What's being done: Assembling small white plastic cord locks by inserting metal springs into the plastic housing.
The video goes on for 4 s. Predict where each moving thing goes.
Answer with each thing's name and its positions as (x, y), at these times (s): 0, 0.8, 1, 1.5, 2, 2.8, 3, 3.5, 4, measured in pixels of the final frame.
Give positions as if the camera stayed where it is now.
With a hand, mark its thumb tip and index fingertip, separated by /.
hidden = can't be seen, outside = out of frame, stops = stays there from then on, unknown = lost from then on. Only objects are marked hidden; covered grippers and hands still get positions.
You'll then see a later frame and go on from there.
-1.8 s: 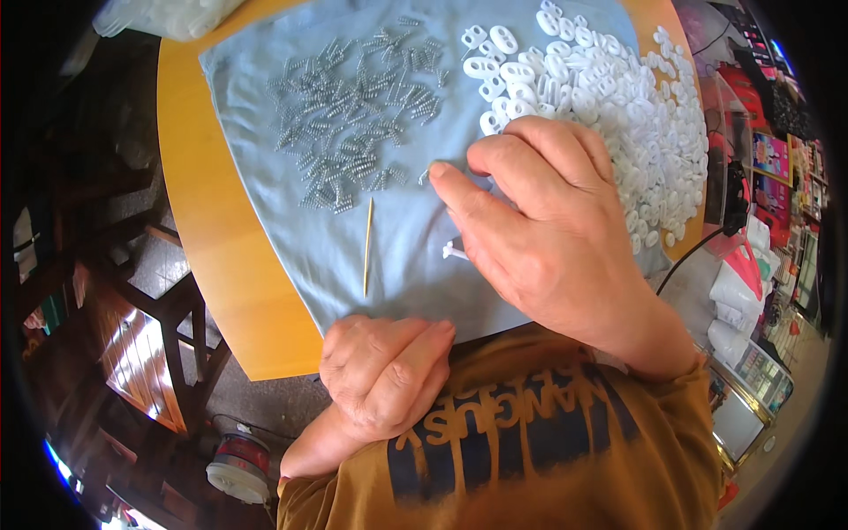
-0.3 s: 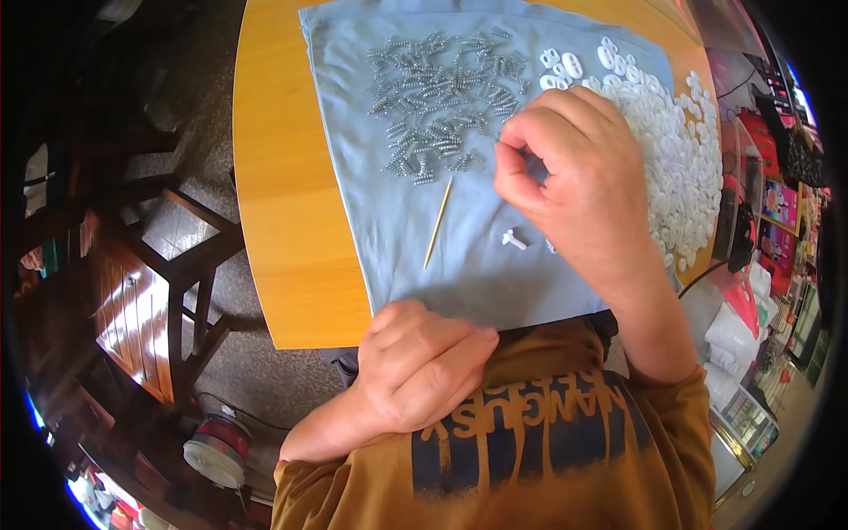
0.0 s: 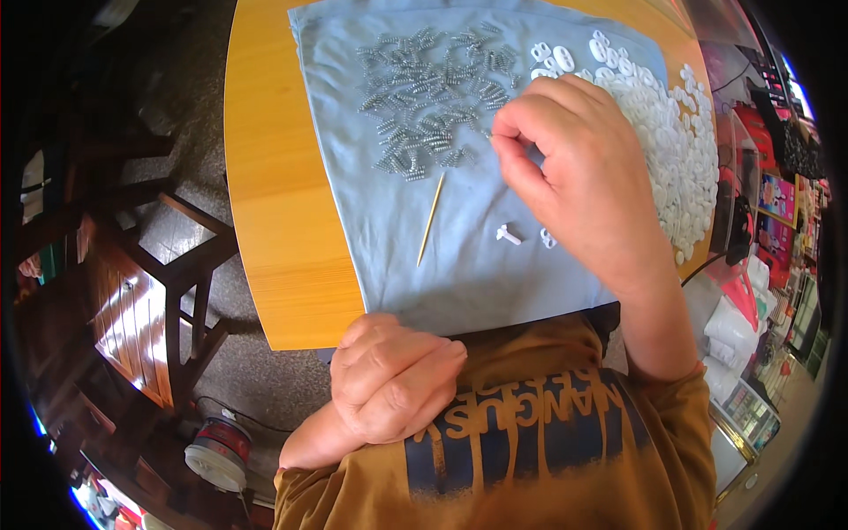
small metal coil spring: (485, 134) (354, 224) (317, 253) (317, 253) hidden hidden hidden (313, 250) (312, 247)
small metal coil spring: (485, 134) (354, 224) (317, 253) stops
white cord lock plunger: hidden (332, 343) (350, 370) (394, 353) (420, 345) stops
left hand: (444, 359)/(457, 347) (331, 344)/(318, 346) (358, 363)/(325, 370) (371, 357)/(357, 351) (354, 296)/(313, 238) (301, 259)/(295, 249) (306, 251)/(298, 246) (298, 257)/(296, 237) (287, 269)/(286, 247)
right hand: (518, 142)/(527, 138) (355, 275)/(363, 267) (382, 343)/(356, 323) (414, 358)/(412, 344) (437, 334)/(437, 337) (436, 328)/(441, 335) (434, 333)/(451, 336) stops

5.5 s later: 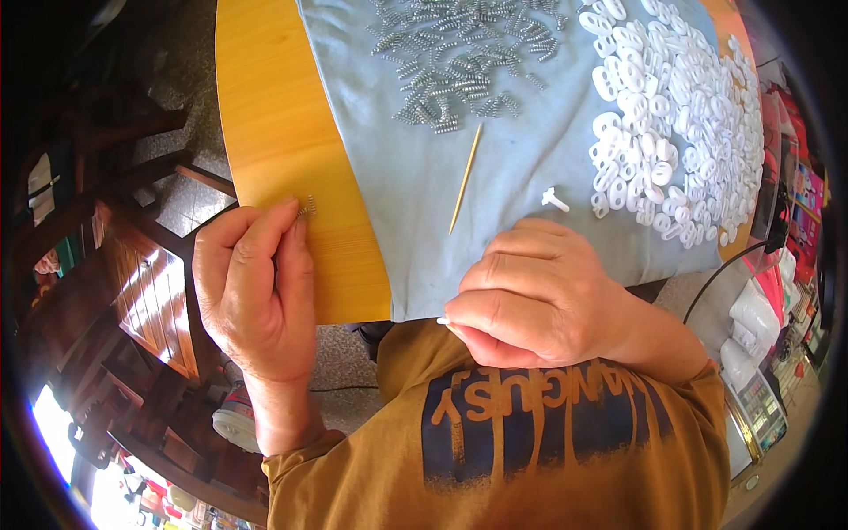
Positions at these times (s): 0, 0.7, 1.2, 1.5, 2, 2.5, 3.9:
small metal coil spring: (306, 211) (311, 221) (311, 221) (311, 221) (311, 221) (311, 221) (459, 346)
small metal coil spring: (311, 205) (361, 196) stops
white cord lock plunger: (444, 321) (456, 330) (477, 377) (487, 347) (369, 315) (333, 329) (437, 346)
left hand: (293, 226)/(287, 204) (297, 236)/(288, 211) (486, 376)/(478, 342) (486, 351)/(487, 328) (354, 329)/(350, 308) (324, 344)/(311, 314) (424, 362)/(419, 324)
right hand: (466, 308)/(485, 312) (473, 323)/(489, 323) (500, 376)/(496, 363) (512, 351)/(501, 345) (499, 302)/(493, 290) (348, 230)/(345, 224) (488, 338)/(491, 331)

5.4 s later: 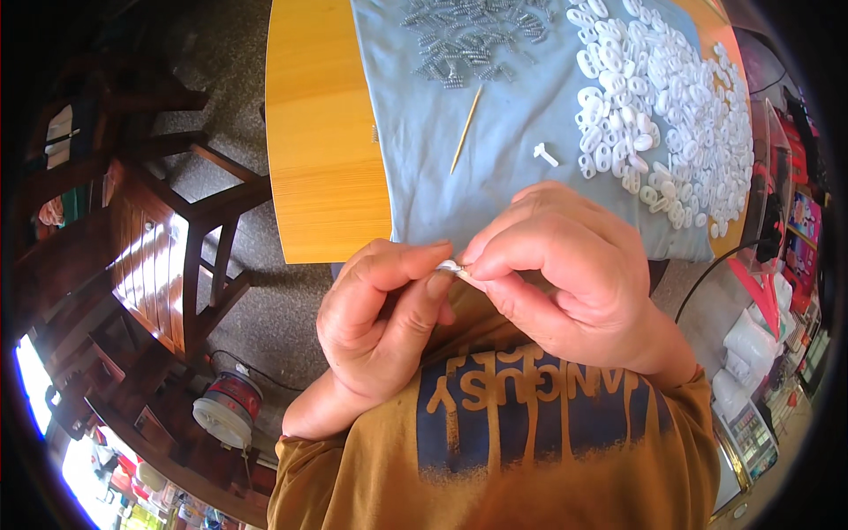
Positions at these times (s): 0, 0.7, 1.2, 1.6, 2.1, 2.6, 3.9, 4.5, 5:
small metal coil spring: (462, 266) (478, 264) (475, 267) (477, 280) (478, 262) (458, 271) (527, 255) (595, 244) (585, 232)
white cord lock plunger: (450, 266) (465, 264) (458, 265) (467, 277) (462, 261) (440, 270) (513, 253) (577, 244) (568, 233)
left hand: (438, 280)/(438, 250) (455, 278)/(459, 253) (443, 283)/(438, 225) (450, 286)/(452, 268) (447, 279)/(445, 243) (432, 282)/(427, 261) (500, 260)/(494, 227) (558, 254)/(565, 217) (552, 243)/(555, 213)
right hand: (486, 264)/(492, 268) (499, 267)/(507, 266) (501, 279)/(502, 280) (502, 281)/(503, 285) (497, 276)/(497, 256) (479, 278)/(491, 271) (660, 173)/(671, 167) (650, 223)/(623, 202) (629, 227)/(618, 201)

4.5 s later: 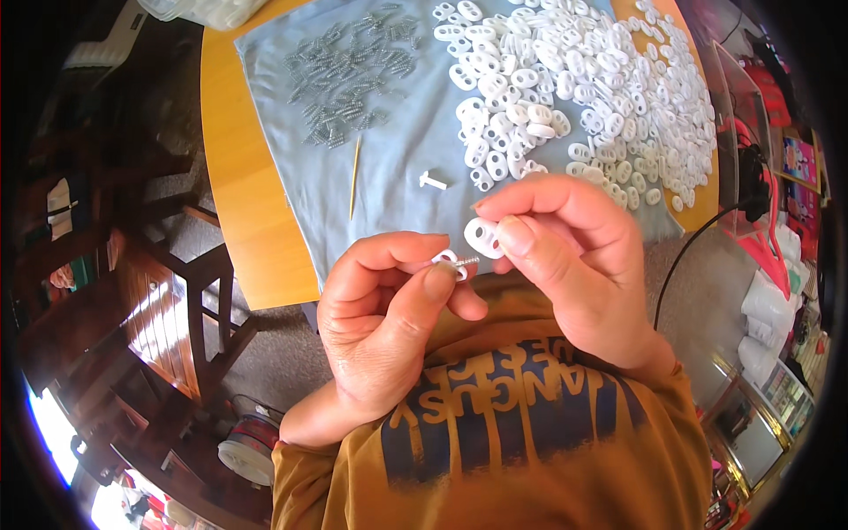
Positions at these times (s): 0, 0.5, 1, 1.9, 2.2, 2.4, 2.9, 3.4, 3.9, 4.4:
small metal coil spring: (468, 261) (459, 251) (456, 252) (463, 241) (463, 238) (464, 242) hidden hidden hidden hidden
white oval cord lock housing: (485, 237) (474, 236) (468, 241) (461, 239) (463, 238) (464, 242) (464, 261) (453, 262) hidden hidden
left hand: (432, 277)/(430, 242) (430, 267)/(425, 239) (435, 265)/(428, 239) (441, 280)/(428, 206) (440, 287)/(433, 214) (444, 291)/(437, 219) (448, 298)/(435, 243) (438, 302)/(430, 243) unknown
right hand: (514, 228)/(484, 213) (498, 236)/(482, 213) (489, 244)/(476, 217) (476, 257)/(458, 215) (472, 275)/(453, 209) (468, 276)/(443, 216) (464, 283)/(446, 236) (461, 278)/(440, 232) outside/(426, 528) outside

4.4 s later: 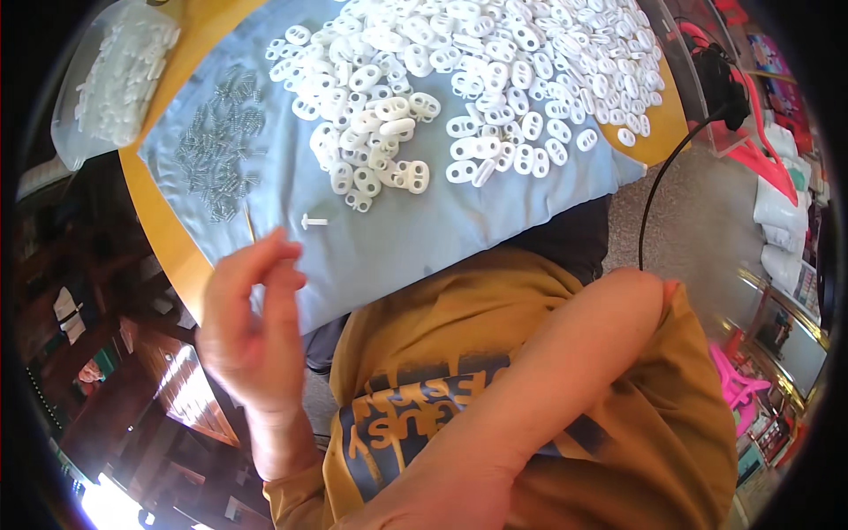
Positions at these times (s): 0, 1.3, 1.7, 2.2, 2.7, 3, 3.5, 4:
small metal coil spring: hidden hidden hidden hidden (212, 287) (311, 318) (353, 333) (357, 327)
white cord lock plunger: (358, 201) hidden hidden hidden (341, 307) (294, 319) (338, 339) (344, 328)
left hand: (283, 266)/(273, 235) (404, 297)/(405, 268) (399, 315)/(388, 287) (398, 311)/(386, 288) (349, 317)/(333, 297) (299, 329)/(292, 293) (345, 346)/(329, 318) (353, 336)/(334, 315)
right hand: outside (218, 307)/(205, 285) (228, 268)/(225, 266) (242, 253)/(239, 248) (226, 281)/(205, 276) (336, 312)/(306, 301) (377, 328)/(358, 318) (381, 310)/(363, 325)

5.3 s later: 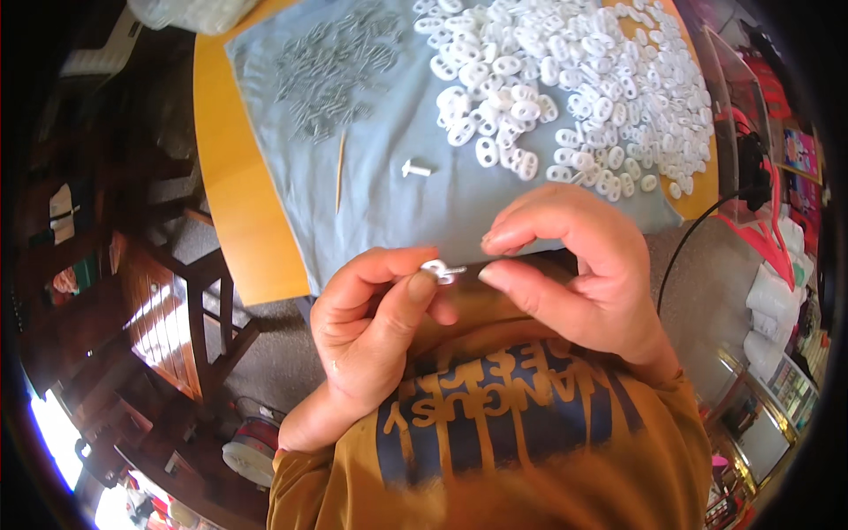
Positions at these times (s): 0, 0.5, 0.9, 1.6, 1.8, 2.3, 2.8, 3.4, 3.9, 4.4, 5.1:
small metal coil spring: (456, 270) (430, 252) (435, 251) (446, 237) (443, 246) (440, 226) (436, 221) (438, 225) (440, 228) hidden hidden
white cord lock plunger: (439, 272) (416, 254) (419, 252) (429, 239) (426, 248) (425, 234) (427, 229) (420, 226) (437, 247) (451, 263) (435, 243)
white oval cord lock housing: hidden hidden hidden (442, 210) (453, 222) (453, 192) (437, 197) (434, 213) (440, 228) (452, 249) (435, 237)
left hand: (420, 286)/(426, 256) (399, 261)/(404, 236) (402, 260)/(407, 235) (410, 250)/(415, 221) (404, 259)/(409, 233) (409, 250)/(398, 208) (412, 244)/(399, 215) (414, 249)/(389, 199) (427, 275)/(393, 189) (437, 297)/(416, 219) (419, 271)/(403, 220)
right hand: (504, 264)/(507, 242) (501, 146)/(491, 127) (481, 150)/(464, 129) (464, 211)/(429, 184) (473, 232)/(435, 205) (485, 184)/(457, 169) (460, 202)/(440, 176) (468, 219)/(441, 184) (456, 265)/(428, 198) (448, 281)/(431, 210) (437, 267)/(427, 213)

